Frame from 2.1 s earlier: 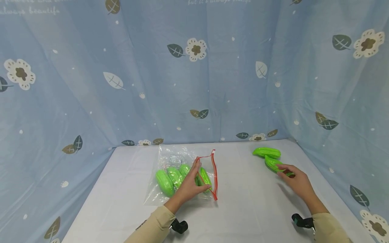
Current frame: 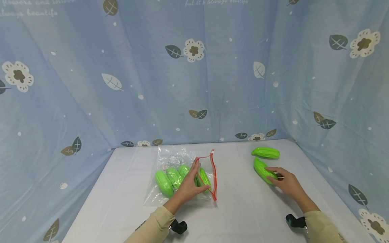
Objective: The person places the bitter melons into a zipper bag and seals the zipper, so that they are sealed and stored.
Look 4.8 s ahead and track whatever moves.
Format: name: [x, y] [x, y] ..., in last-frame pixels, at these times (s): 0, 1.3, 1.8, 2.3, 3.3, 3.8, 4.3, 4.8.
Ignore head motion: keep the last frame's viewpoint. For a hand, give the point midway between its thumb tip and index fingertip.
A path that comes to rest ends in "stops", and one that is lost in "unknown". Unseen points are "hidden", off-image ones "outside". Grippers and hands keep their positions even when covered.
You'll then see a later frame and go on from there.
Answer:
green bitter melon: [266, 172] [248, 180] [242, 182] [237, 183] [233, 183] [224, 180] [218, 176] [213, 171]
right hand: [267, 175] [249, 184] [243, 186] [239, 188] [234, 186] [226, 183] [219, 179] [214, 173]

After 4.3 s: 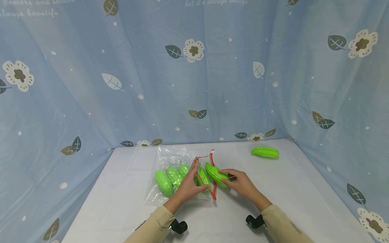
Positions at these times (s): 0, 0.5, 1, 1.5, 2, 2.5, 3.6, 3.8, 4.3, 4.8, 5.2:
green bitter melon: [218, 175] [213, 171] [211, 169] [210, 169] [208, 168] [206, 166] [199, 163] [197, 162] stops
right hand: [218, 178] [214, 173] [211, 174] [212, 173] [210, 173] [212, 172] [208, 171] [207, 171] [206, 171] [208, 171] [215, 172]

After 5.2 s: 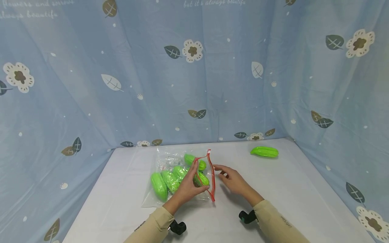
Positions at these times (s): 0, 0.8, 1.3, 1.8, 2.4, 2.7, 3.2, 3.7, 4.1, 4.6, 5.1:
green bitter melon: [265, 152] [265, 152] [265, 152] [265, 152] [265, 152] [265, 152] [264, 152] [263, 152] [263, 153] [259, 156] [253, 162]
right hand: [215, 172] [234, 173] [246, 170] [256, 166] [265, 162] [266, 158] [270, 154] [269, 156] [268, 157] [264, 159] [257, 165]

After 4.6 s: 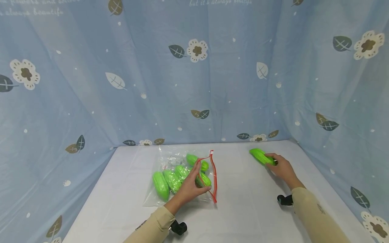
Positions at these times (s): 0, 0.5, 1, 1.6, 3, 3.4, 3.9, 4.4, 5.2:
green bitter melon: [263, 157] [257, 163] [251, 169] [245, 176] [236, 186] [235, 185] [232, 180] [219, 178] [217, 177]
right hand: [267, 161] [260, 167] [254, 173] [249, 181] [239, 191] [238, 191] [235, 186] [222, 183] [221, 182]

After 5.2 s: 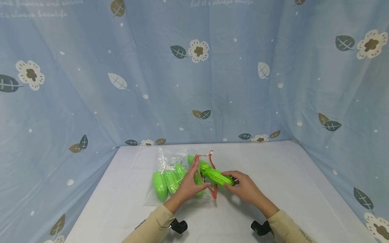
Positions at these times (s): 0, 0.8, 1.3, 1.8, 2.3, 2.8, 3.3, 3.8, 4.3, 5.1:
green bitter melon: [218, 177] [218, 175] [215, 173] [211, 171] [209, 172] [206, 172] stops
right hand: [222, 182] [221, 179] [217, 177] [211, 175] [209, 175] [207, 176] [207, 176] [209, 177] [209, 177] [217, 174]

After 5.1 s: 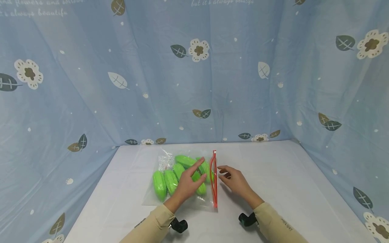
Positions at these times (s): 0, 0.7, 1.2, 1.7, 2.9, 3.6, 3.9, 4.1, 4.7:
left hand: [205, 168] [200, 160] [203, 153] [206, 151] [211, 153] [207, 150] stops
right hand: [217, 174] [218, 162] [216, 155] [213, 154] [212, 155] [209, 164] stops

